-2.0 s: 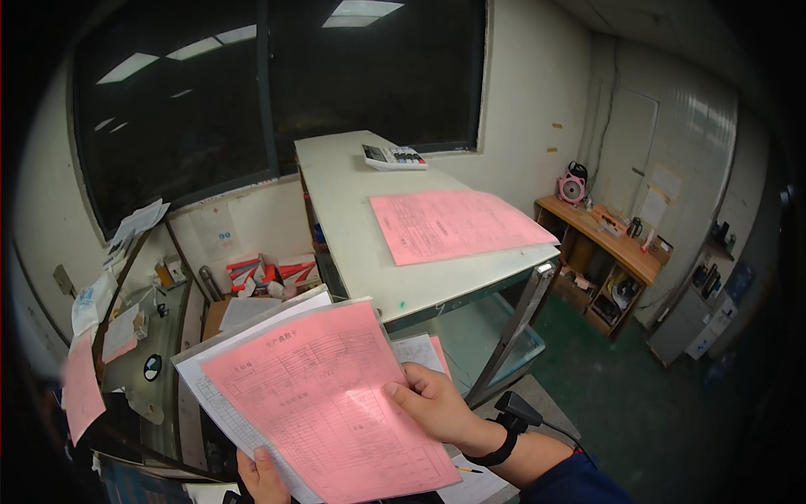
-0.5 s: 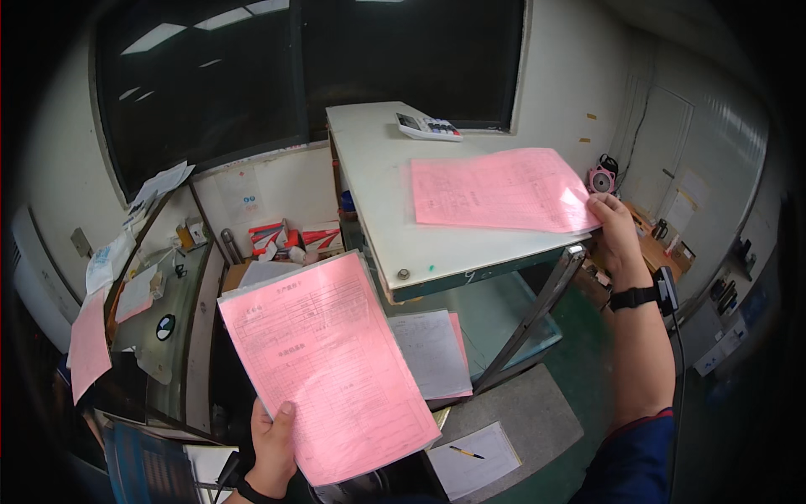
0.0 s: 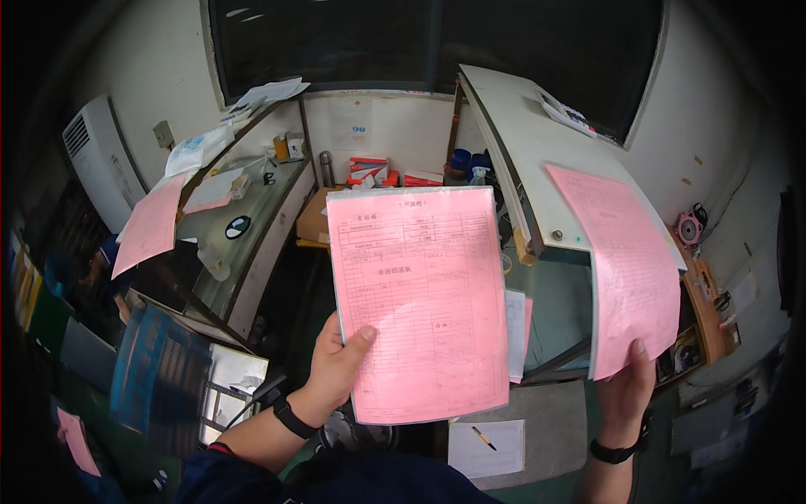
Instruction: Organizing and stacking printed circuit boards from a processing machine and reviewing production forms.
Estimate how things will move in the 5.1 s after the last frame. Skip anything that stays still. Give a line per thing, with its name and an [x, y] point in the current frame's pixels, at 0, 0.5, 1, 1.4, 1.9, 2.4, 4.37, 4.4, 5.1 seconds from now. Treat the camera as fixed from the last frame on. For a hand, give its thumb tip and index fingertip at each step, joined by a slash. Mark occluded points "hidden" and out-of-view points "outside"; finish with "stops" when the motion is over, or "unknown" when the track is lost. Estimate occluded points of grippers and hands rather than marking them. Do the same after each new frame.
stack of pink forms in plastic sleeves: [419, 305] [432, 300] [375, 290] [342, 295] [347, 332] [531, 122] hidden hidden hidden
single pink form in a plastic sleeve: [626, 265] [566, 322] [492, 321] [460, 322] [363, 324] [533, 125] hidden hidden hidden
left hand: [373, 328]/[373, 309] [386, 335]/[385, 313] [370, 345]/[374, 325] [359, 360]/[358, 326] [335, 385]/[324, 343] [331, 394]/[307, 324] outside outside outside
right hand: [644, 342]/[639, 308] [497, 436]/[478, 439] [448, 442]/[433, 448] [430, 437]/[418, 440] [434, 384]/[420, 353] [697, 197]/[680, 156] unknown

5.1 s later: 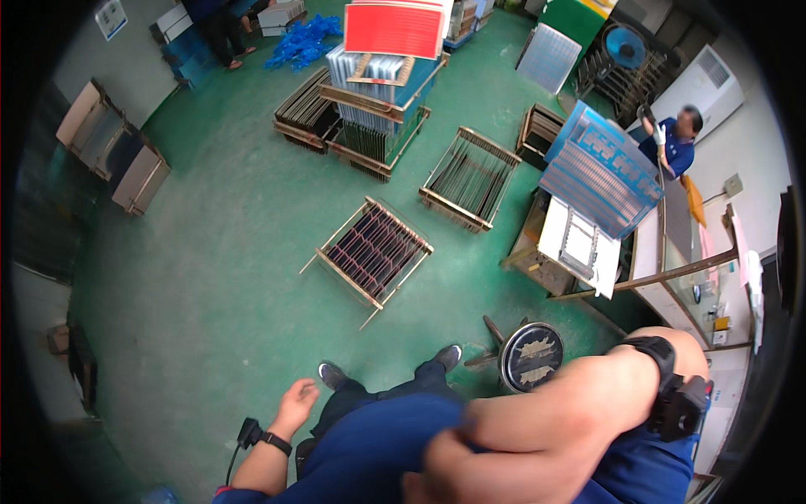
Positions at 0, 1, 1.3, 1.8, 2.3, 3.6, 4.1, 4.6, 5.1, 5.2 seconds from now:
clear plastic strip curtain: hidden hidden hidden hidden hidden hidden [47, 147] [69, 136] [54, 147] [52, 149]
left hand: [317, 392]/[313, 382] [213, 392]/[216, 387] [155, 335]/[159, 335] [96, 297]/[98, 295] [85, 300]/[86, 301] [35, 230]/[35, 228] [55, 154]/[55, 151] [56, 178]/[55, 175] [71, 161]/[73, 161] [73, 154]/[74, 153]
right hand: [444, 464]/[443, 473] [209, 278]/[214, 272] [132, 278]/[139, 270] [70, 254]/[74, 253] [72, 234]/[75, 232] [64, 178]/[65, 178] [65, 158]/[65, 158] [87, 132]/[90, 130] [96, 132]/[98, 131] [94, 126]/[96, 125]

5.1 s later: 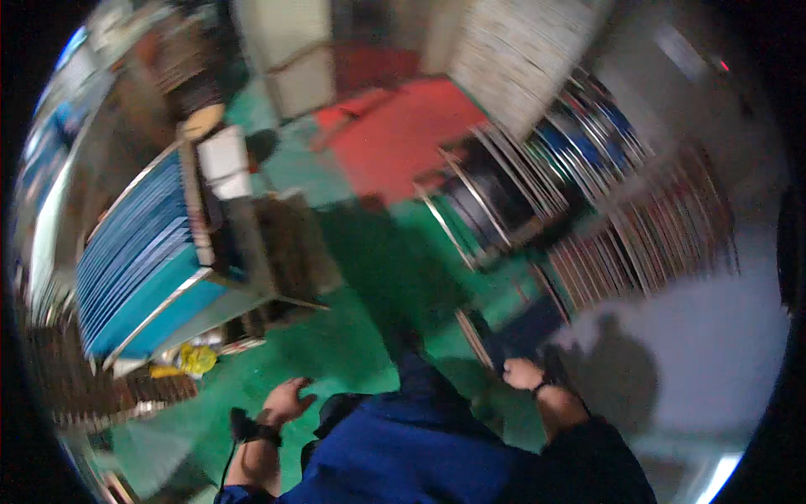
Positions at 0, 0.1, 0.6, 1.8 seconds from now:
left hand: [314, 398]/[310, 381] [330, 378]/[326, 360] [304, 334]/[298, 331] [395, 204]/[398, 219]
right hand: [505, 376]/[508, 370] [491, 329]/[492, 321] [205, 181]/[180, 164] [149, 228]/[131, 248]

